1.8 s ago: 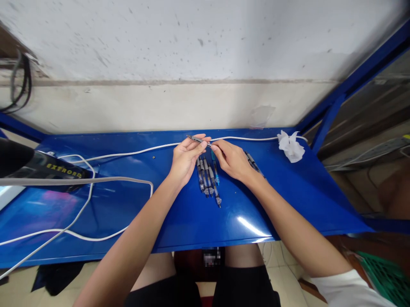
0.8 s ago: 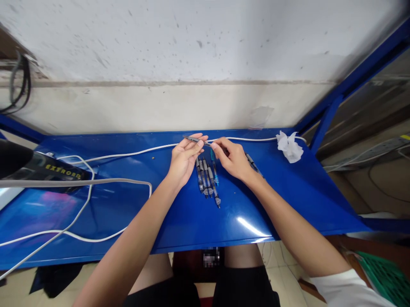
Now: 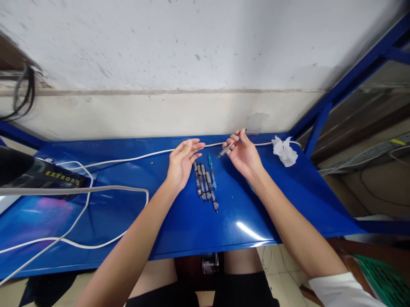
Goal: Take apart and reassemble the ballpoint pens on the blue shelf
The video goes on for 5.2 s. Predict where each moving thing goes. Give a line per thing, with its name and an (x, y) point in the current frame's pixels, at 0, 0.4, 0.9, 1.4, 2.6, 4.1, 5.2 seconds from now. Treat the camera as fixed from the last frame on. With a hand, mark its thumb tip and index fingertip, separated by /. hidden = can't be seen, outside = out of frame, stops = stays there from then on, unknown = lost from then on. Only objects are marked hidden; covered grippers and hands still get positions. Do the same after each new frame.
gray ballpoint pen: (231, 145) (243, 153) (263, 141) (256, 164) (245, 170) (249, 169) (249, 169)
left hand: (192, 141)/(198, 141) (190, 140)/(195, 144) (199, 146)/(202, 149) (220, 165)/(219, 161) (218, 165)/(220, 167) (186, 141)/(189, 141) (174, 136)/(176, 138)
right hand: (244, 122)/(238, 136) (257, 126)/(254, 144) (292, 116)/(277, 137) (260, 176)/(254, 165) (216, 180)/(226, 160) (186, 180)/(196, 170) (174, 184)/(185, 171)

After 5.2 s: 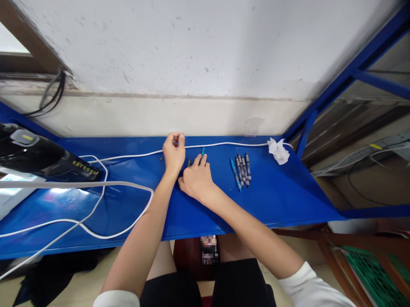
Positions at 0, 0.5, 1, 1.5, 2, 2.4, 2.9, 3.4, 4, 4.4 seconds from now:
gray ballpoint pen: hidden (213, 126) (195, 141) (199, 140) stops
left hand: (183, 135)/(184, 137) (179, 132)/(183, 136) (196, 136)/(203, 135) (197, 140)/(203, 135) (199, 136)/(200, 133) (200, 137)/(200, 135) (199, 136)/(196, 140) (201, 137)/(199, 138) (202, 138)/(199, 143) (207, 141)/(203, 139)
right hand: (181, 177)/(191, 166) (207, 140)/(207, 141) (205, 151)/(203, 152) (206, 150)/(204, 152) (207, 148)/(207, 155) (206, 149)/(206, 154) (204, 151)/(204, 153) (206, 149)/(206, 150) (206, 150)/(207, 149) (207, 147)/(206, 148)

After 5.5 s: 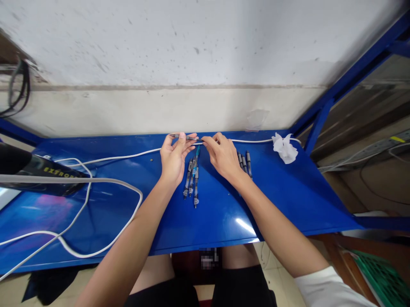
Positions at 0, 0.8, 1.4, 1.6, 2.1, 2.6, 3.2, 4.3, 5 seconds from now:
gray ballpoint pen: (186, 137) (192, 140) (195, 140) (195, 141) (194, 140) (194, 139) (194, 139) (193, 140) (232, 152)
left hand: (185, 133)/(184, 136) (196, 137)/(194, 139) (199, 140)/(198, 137) (198, 140)/(198, 136) (198, 140)/(197, 134) (198, 141)/(197, 134) (196, 140)/(196, 135) (192, 136)/(191, 136) (179, 131)/(186, 137)
right hand: (205, 144)/(201, 141) (201, 147)/(201, 146) (202, 146)/(201, 147) (201, 147)/(201, 146) (201, 147)/(203, 147) (201, 146)/(202, 147) (202, 146)/(200, 149) (203, 139)/(208, 150) (245, 128)/(245, 143)

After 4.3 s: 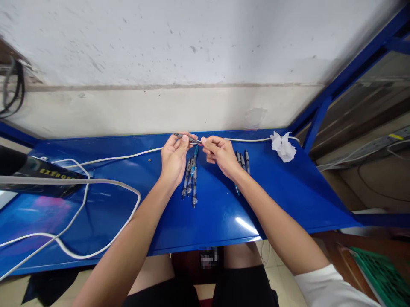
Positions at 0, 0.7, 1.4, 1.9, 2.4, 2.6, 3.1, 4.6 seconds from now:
gray ballpoint pen: (191, 140) (230, 151) (251, 149) (262, 166) (254, 168) stops
gray ballpoint pen: (186, 179) (186, 179) (186, 179) (186, 179) (186, 179) (186, 179) hidden (173, 164)
left hand: (189, 136)/(189, 136) (177, 131)/(183, 137) (188, 137)/(190, 141) (199, 155)/(196, 153) (195, 158)/(198, 151) (202, 162)/(205, 154) (198, 170)/(199, 162) (174, 170)/(174, 169)
right hand: (201, 138)/(206, 149) (243, 126)/(243, 142) (279, 123)/(270, 145) (258, 177)/(253, 166) (250, 179)/(250, 166) (249, 178)/(251, 166) (249, 177)/(252, 165) (250, 179)/(252, 170)

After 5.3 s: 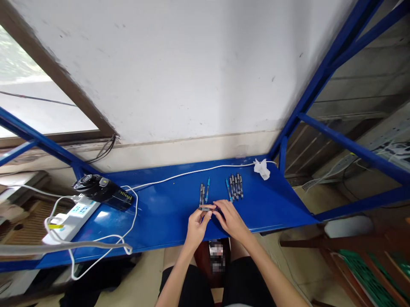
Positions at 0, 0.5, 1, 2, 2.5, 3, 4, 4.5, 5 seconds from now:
left hand: (211, 212)/(214, 208) (205, 207)/(208, 198) (205, 207)/(208, 204) (204, 209)/(205, 207) (203, 209)/(204, 207) (205, 207)/(208, 209) stops
right hand: (215, 213)/(213, 204) (218, 212)/(212, 210) (215, 213)/(214, 214) (214, 214)/(214, 212) (214, 214)/(213, 213) (212, 216)/(210, 220) (213, 215)/(211, 213) (216, 211)/(212, 213) (215, 212)/(214, 215)

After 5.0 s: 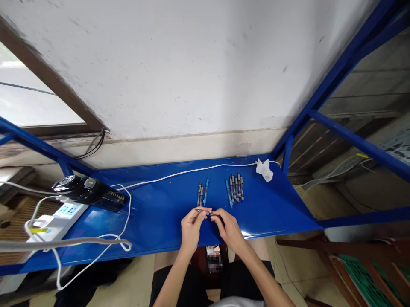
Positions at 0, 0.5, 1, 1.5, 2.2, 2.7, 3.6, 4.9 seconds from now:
left hand: (205, 210)/(207, 210) (195, 206)/(197, 207) (189, 206)/(192, 206) (199, 208)/(202, 207) (211, 213)/(210, 210) (211, 213)/(209, 210) (209, 214)/(208, 213) (210, 216)/(210, 214)
right hand: (214, 217)/(212, 219) (218, 214)/(209, 207) (220, 214)/(210, 206) (217, 215)/(208, 207) (216, 215)/(214, 215) (214, 216)/(212, 217) (214, 218)/(212, 216) (214, 218)/(212, 223)

